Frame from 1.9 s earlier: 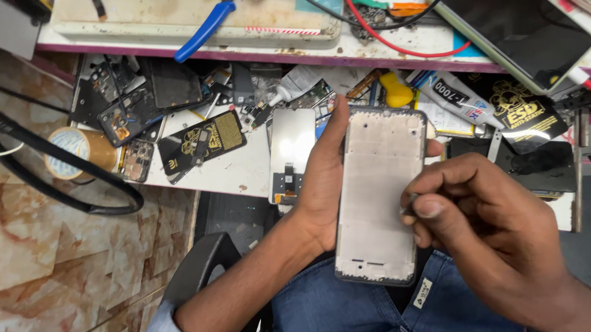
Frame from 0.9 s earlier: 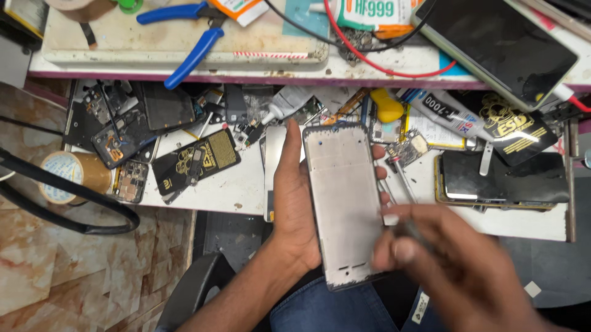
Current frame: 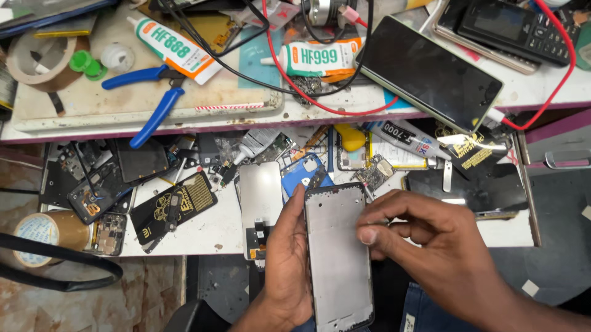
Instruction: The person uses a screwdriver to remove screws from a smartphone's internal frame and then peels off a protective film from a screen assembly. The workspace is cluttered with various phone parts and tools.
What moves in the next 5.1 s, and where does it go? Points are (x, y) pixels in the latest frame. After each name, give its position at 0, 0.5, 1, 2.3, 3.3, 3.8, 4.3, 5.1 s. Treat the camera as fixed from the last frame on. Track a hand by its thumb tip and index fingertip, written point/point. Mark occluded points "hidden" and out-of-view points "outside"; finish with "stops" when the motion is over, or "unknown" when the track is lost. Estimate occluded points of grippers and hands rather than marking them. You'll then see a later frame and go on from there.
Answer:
smartphone frame with silver inner plate: (339, 258) (361, 262) (364, 270) (366, 279) (371, 293) (372, 299) (370, 298) (349, 280)
small metal scraper blade: (370, 223) (351, 223) (347, 234) (339, 262) (338, 264) (342, 252) (338, 253) (325, 292)
left hand: (294, 193)/(352, 200) (313, 216)/(356, 205) (320, 228)/(365, 211) (315, 225)/(371, 220) (334, 222)/(382, 226) (336, 224)/(374, 226) (326, 214)/(369, 216) (296, 190)/(369, 208)
right hand: (370, 235)/(367, 223) (354, 238)/(357, 226) (353, 244)/(350, 230) (351, 267)/(353, 257) (358, 277)/(354, 260) (358, 261)/(353, 247) (359, 266)/(349, 250) (338, 295)/(333, 283)

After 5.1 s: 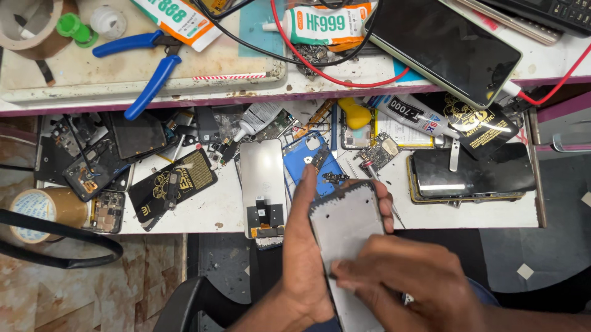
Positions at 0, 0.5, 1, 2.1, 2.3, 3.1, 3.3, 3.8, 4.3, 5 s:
smartphone frame with silver inner plate: (358, 262) (347, 252) (345, 252) (325, 231) (319, 229) (340, 187) (353, 172) (424, 121) (453, 108) (449, 99)
small metal scraper blade: (332, 274) hidden hidden hidden (371, 194) hidden hidden hidden hidden hidden
left hand: (304, 168)/(381, 188) (287, 154)/(375, 173) (285, 153)/(371, 176) (248, 140)/(340, 159) (234, 136)/(335, 153) (271, 148)/(290, 145) (299, 154)/(310, 145) (371, 200)/(383, 196) (319, 185)/(377, 174) (309, 161)/(310, 162)
right hand: (346, 276)/(342, 264) (349, 275)/(342, 266) (358, 283)/(350, 274) (333, 316)/(322, 307) (390, 204)/(386, 199) (368, 208)/(390, 229) (383, 195)/(405, 220) (468, 158)/(442, 181) (487, 142)/(447, 144) (480, 137)/(443, 154)

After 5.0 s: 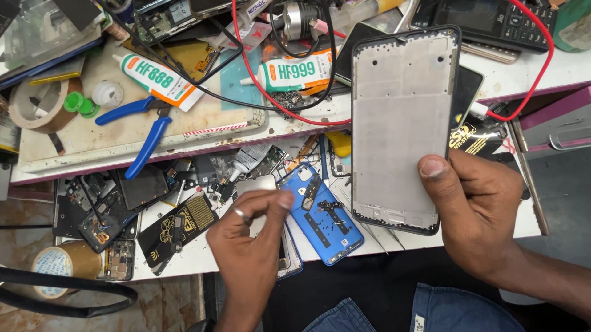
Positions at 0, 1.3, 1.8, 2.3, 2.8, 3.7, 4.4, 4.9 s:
smartphone frame with silver inner plate: (403, 129) (333, 227) (375, 314) (401, 324) (393, 323) (333, 248) (324, 253) (330, 252)
small metal scraper blade: hidden hidden hidden (370, 201) (368, 198) hidden (348, 199) (347, 206)
left hand: (286, 198)/(287, 199) (262, 191)/(265, 179) (347, 265)/(373, 271) (387, 331)/(398, 328) outside/(398, 326) (281, 210)/(353, 207) (271, 215)/(343, 207) (287, 227)/(343, 215)
right hand: (432, 163)/(410, 179) (360, 226)/(396, 242) (370, 303)/(422, 274) (380, 213)/(348, 195) (368, 211)/(359, 210) (366, 192)/(346, 174) (351, 209)/(346, 205) (349, 212)/(348, 207)

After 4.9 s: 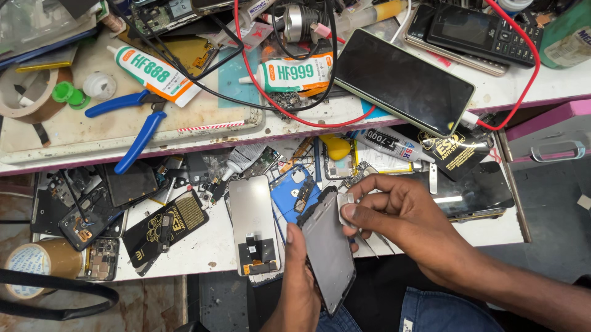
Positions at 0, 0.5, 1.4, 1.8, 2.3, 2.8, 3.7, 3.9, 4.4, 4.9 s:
smartphone frame with silver inner plate: (328, 251) (340, 248) (345, 252) (347, 252) (349, 255) (353, 265) (342, 271) (340, 263) (333, 263) (343, 287)
small metal scraper blade: (345, 205) (348, 216) (350, 229) (349, 230) (354, 233) (352, 234) (353, 228) (352, 230) (349, 230) (347, 230)
left hand: (285, 225)/(340, 215) (314, 249)/(336, 205) (326, 265)/(331, 204) (326, 268)/(333, 206) (340, 280)/(337, 211) (321, 285)/(343, 220) (318, 277)/(349, 229) (329, 278)/(347, 227) (306, 262)/(345, 229) (280, 237)/(361, 244)
right hand: (348, 211)/(346, 207) (356, 214)/(344, 217) (354, 221)/(340, 226) (354, 221)/(342, 229) (358, 227)/(342, 229) (356, 233)/(347, 237) (351, 244)/(349, 232) (350, 246)/(349, 232) (344, 259)/(343, 246) (349, 229)/(345, 231)

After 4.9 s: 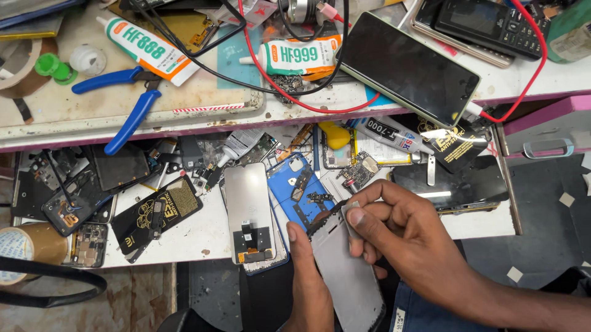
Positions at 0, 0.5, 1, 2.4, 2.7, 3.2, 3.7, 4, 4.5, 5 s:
smartphone frame with silver inner plate: (346, 275) (348, 270) (350, 269) (345, 269) (354, 273) (357, 293) (359, 287) (357, 287) (356, 282) (350, 278)
small metal scraper blade: (352, 218) (354, 211) (354, 216) (340, 243) (337, 251) (331, 245) (330, 228) (328, 251) (328, 239) (325, 289)
left hand: (283, 223)/(364, 232) (279, 217)/(359, 219) (282, 237)/(351, 221) (287, 253)/(340, 219) (300, 234)/(346, 217) (305, 227)/(349, 223) (312, 211)/(379, 224) (312, 211)/(358, 213) (309, 207)/(368, 214) (304, 193)/(381, 216)
right hand: (355, 216)/(349, 219) (357, 211)/(358, 204) (360, 210)/(357, 208) (346, 242)/(345, 238) (347, 251)/(343, 244) (352, 259)/(349, 245) (345, 242)/(340, 223) (345, 263)/(338, 244) (346, 255)/(343, 240) (343, 293)/(335, 279)

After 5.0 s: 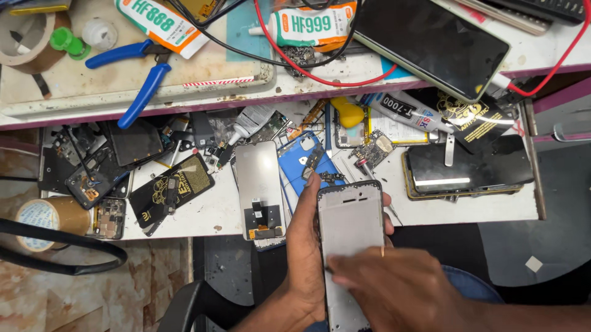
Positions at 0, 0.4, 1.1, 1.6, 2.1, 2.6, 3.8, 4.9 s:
smartphone frame with silver inner plate: (355, 258) (347, 251) (339, 237) (326, 229) (316, 220) (311, 219) (316, 228) (303, 234)
small metal scraper blade: (329, 268) (324, 259) (318, 246) (312, 255) (306, 266) (308, 294) (343, 243) hidden
left hand: (309, 171)/(390, 197) (299, 164)/(378, 187) (281, 163)/(357, 173) (267, 155)/(351, 168) (259, 152)/(337, 165) (251, 148)/(327, 166) (285, 143)/(358, 177) (237, 148)/(331, 174)
right hand: (347, 273)/(339, 259) (342, 268)/(322, 252) (340, 266)/(327, 255) (336, 289)/(325, 276) (322, 278)/(315, 270) (327, 299)/(315, 292) (342, 223)/(335, 238) (376, 131)/(383, 143)

